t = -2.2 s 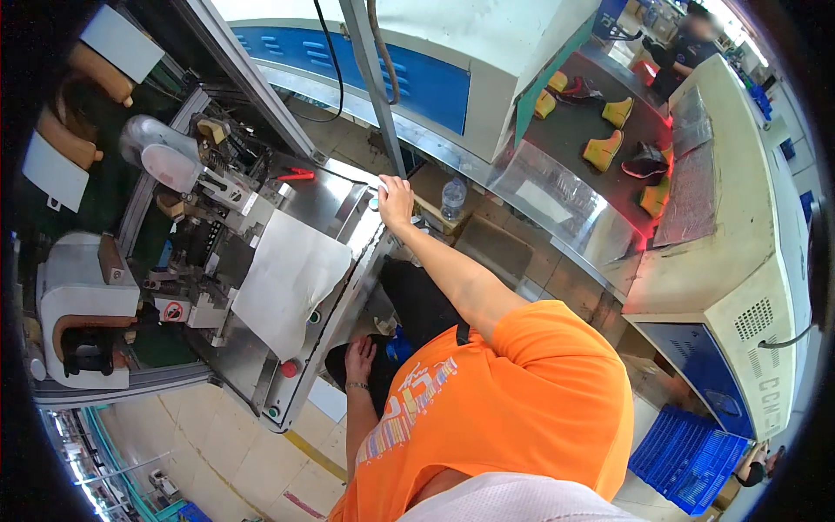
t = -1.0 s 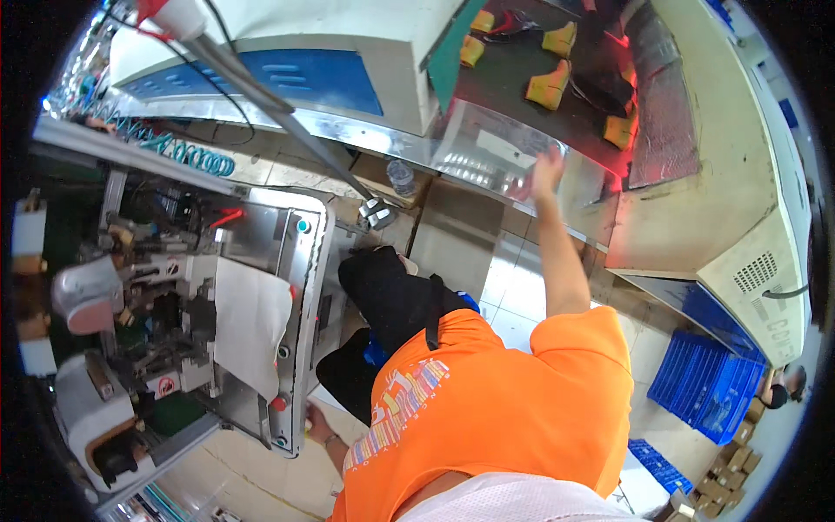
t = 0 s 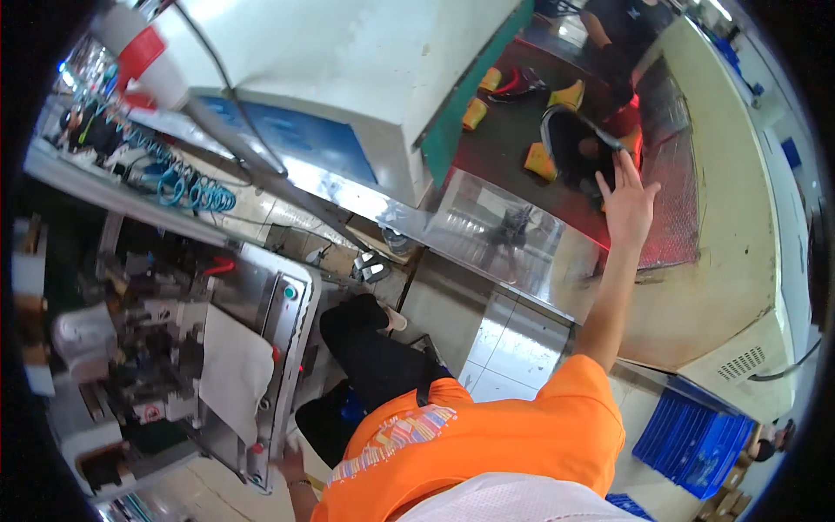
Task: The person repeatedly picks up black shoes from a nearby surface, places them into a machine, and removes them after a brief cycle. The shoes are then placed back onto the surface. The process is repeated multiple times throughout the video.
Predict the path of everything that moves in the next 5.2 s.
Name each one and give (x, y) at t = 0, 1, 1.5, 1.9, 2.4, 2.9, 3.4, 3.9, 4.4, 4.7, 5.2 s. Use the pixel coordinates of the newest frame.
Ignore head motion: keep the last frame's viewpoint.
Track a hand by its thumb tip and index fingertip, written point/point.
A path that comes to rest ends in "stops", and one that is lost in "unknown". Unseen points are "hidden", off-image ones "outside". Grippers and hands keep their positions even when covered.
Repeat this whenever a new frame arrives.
black leather shoe upper: (577, 146) (207, 379) (99, 312) (100, 302) (81, 331) (90, 337) (96, 323) (98, 309) (91, 326) (93, 319) (84, 331)
left hand: (271, 442)/(282, 429) (207, 457)/(151, 412) (63, 351)/(66, 337) (71, 329)/(74, 326) (107, 392)/(80, 390) (142, 382)/(101, 377) (164, 364)/(118, 360) (172, 360)/(125, 353) (176, 362)/(130, 361) (169, 364)/(129, 363) (153, 415)/(123, 410)
right hand: (660, 183)/(620, 152) (149, 345)/(143, 342) (58, 273)/(59, 273) (63, 267)/(63, 267) (153, 315)/(150, 328) (155, 311)/(147, 316) (162, 285)/(153, 294) (164, 270)/(154, 280) (157, 290)/(153, 301) (164, 303)/(170, 306) (185, 268)/(186, 266)

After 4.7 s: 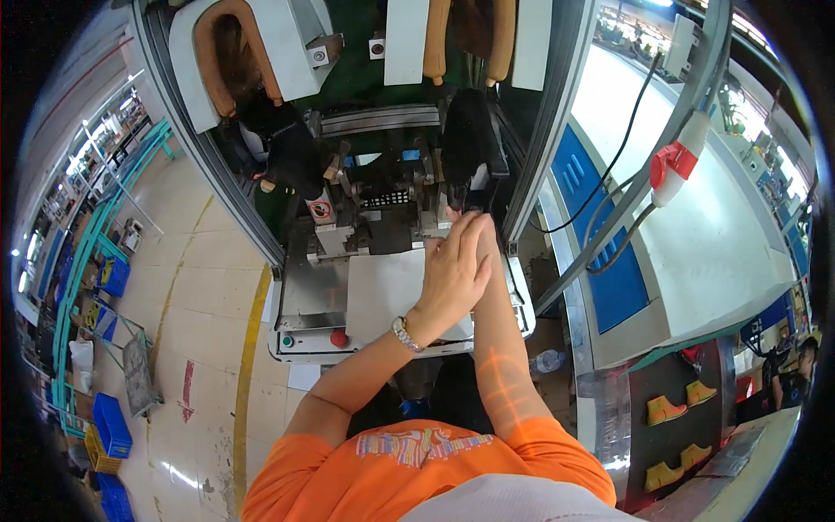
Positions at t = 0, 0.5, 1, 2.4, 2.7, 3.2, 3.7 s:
black leather shoe upper: (277, 150) (277, 150) (277, 150) (277, 150) (277, 149) (233, 142) (390, 244)
left hand: (487, 259)/(482, 215) (446, 255)/(448, 218) (321, 248)/(316, 235) (237, 149)/(222, 152) (241, 139)/(234, 150) (202, 136)/(200, 146) (370, 242)/(359, 244)
right hand: (456, 206)/(451, 211) (491, 217)/(488, 215) (504, 318)/(527, 309) (537, 320)/(551, 316) (529, 315)/(539, 305) (531, 336)/(534, 325) (415, 343)/(467, 288)

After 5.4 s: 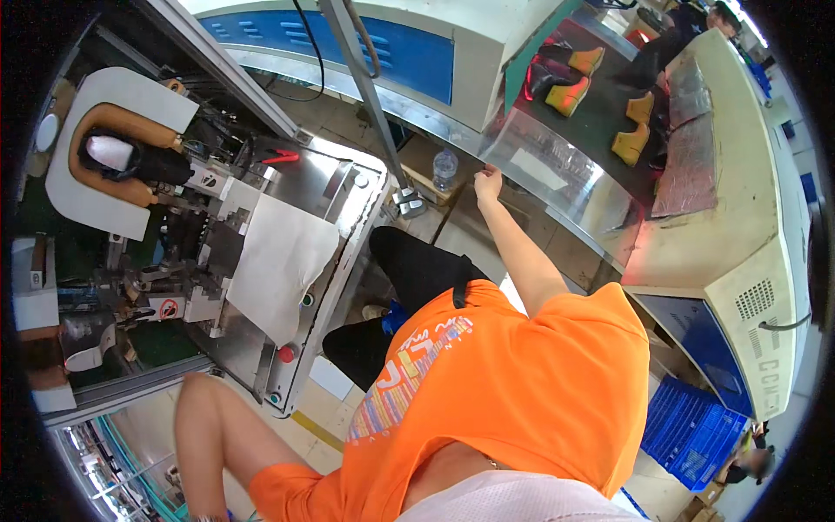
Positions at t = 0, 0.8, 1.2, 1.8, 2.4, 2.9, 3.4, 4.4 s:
black leather shoe upper: hidden (586, 140) (597, 132) (369, 236) (263, 377) (109, 340) (106, 305) (99, 312)
left hand: outside (376, 295)/(377, 294) (383, 273)/(381, 269) (320, 205)/(347, 210) (232, 375)/(230, 345) (90, 374)/(87, 359) (79, 326)/(75, 322) (128, 363)/(104, 353)
right hand: (477, 173)/(486, 166) (596, 165)/(610, 170) (630, 147)/(629, 133) (425, 217)/(403, 213) (242, 344)/(233, 330) (93, 298)/(89, 298) (80, 270)/(76, 268) (150, 280)/(150, 290)

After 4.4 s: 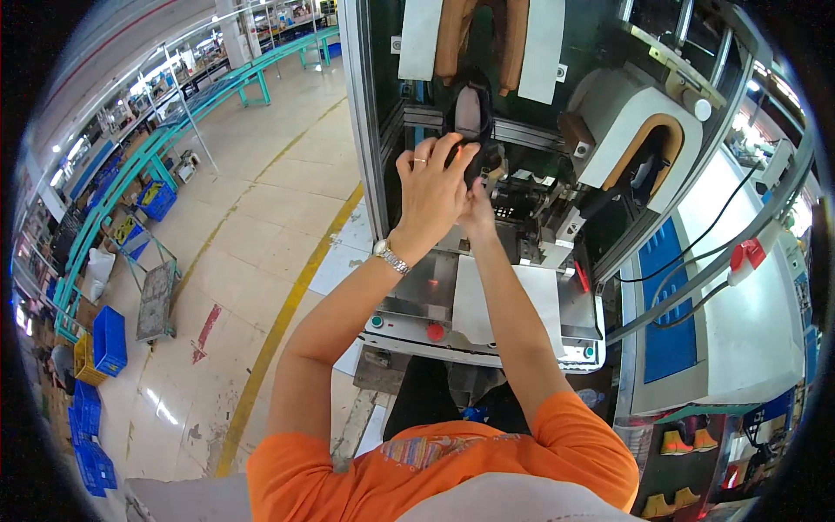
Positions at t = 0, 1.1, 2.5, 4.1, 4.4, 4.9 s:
black leather shoe upper: (637, 172) (637, 172) (637, 172) (651, 253) (586, 348) (597, 420)
left hand: (458, 174)/(474, 145) (460, 188)/(471, 154) (461, 188)/(464, 155) (597, 331)/(605, 279) (597, 362)/(603, 351) (599, 398)/(600, 407)
right hand: (479, 177)/(467, 176) (481, 178)/(474, 180) (382, 330)/(376, 315) (703, 270)/(708, 254) (638, 360)/(666, 330) (608, 449)/(608, 444)

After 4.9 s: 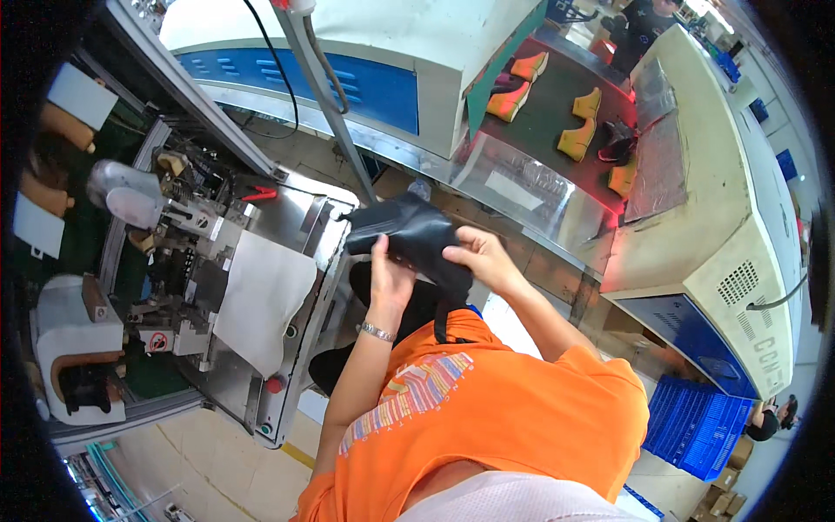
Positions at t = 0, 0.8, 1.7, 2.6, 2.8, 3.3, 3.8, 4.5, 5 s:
black leather shoe upper: (411, 241) (570, 66) (558, 75) stops
black leather shoe upper: (617, 142) (617, 142) (616, 133) (269, 255) (238, 265) (128, 224) (144, 199) (131, 196) (142, 183)
left hand: (381, 235)/(400, 228) (350, 308)/(352, 304) (265, 402)/(281, 394) (292, 262)/(269, 246) (287, 276)/(238, 256) (101, 233)/(103, 223) (127, 226)/(125, 225) (204, 230)/(172, 201) (197, 239)/(172, 219)
right hand: (450, 248)/(445, 242) (577, 59)/(588, 73) (624, 122)/(618, 122) (349, 196)/(334, 210) (256, 203)/(248, 213) (137, 137)/(134, 141) (155, 140)/(152, 157) (200, 229)/(195, 216) (201, 212)/(197, 217)

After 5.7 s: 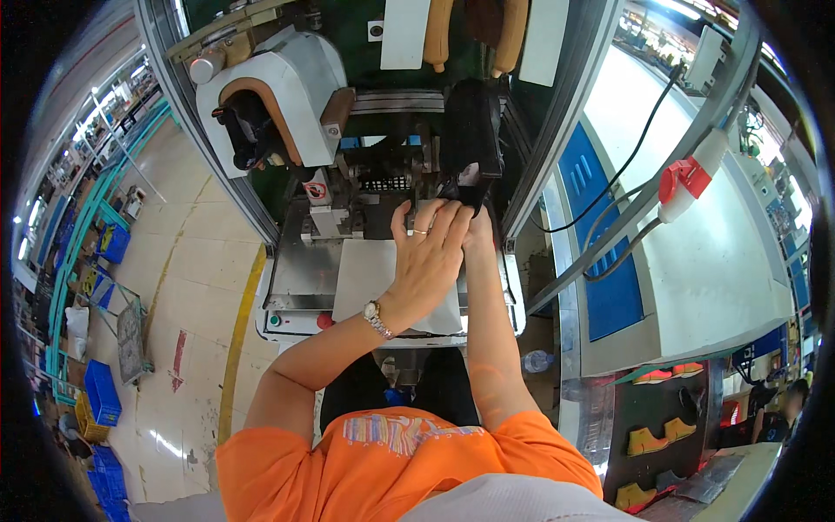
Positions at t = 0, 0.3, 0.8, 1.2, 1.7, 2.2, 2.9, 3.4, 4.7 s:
black leather shoe upper: (250, 130) (250, 130) (250, 130) (250, 130) (250, 130) (250, 130) (232, 144) (457, 327) (658, 390)
black leather shoe upper: (472, 141) (452, 140) (468, 138) (458, 98) (463, 95) (467, 124) stops
left hand: (455, 239)/(466, 209) (453, 242)/(464, 206) (458, 230)/(466, 191) (460, 185)/(462, 142) (459, 180)/(464, 141) (412, 198)/(420, 169) (246, 276)/(237, 264) (437, 326)/(442, 309) (342, 333)/(349, 343)
right hand: (461, 190)/(455, 182) (492, 232)/(497, 223) (507, 311)/(529, 297) (518, 306)/(535, 304) (522, 307)/(534, 306) (532, 306)/(544, 303) (229, 106)/(225, 96) (561, 293)/(589, 268) (608, 458)/(616, 458)

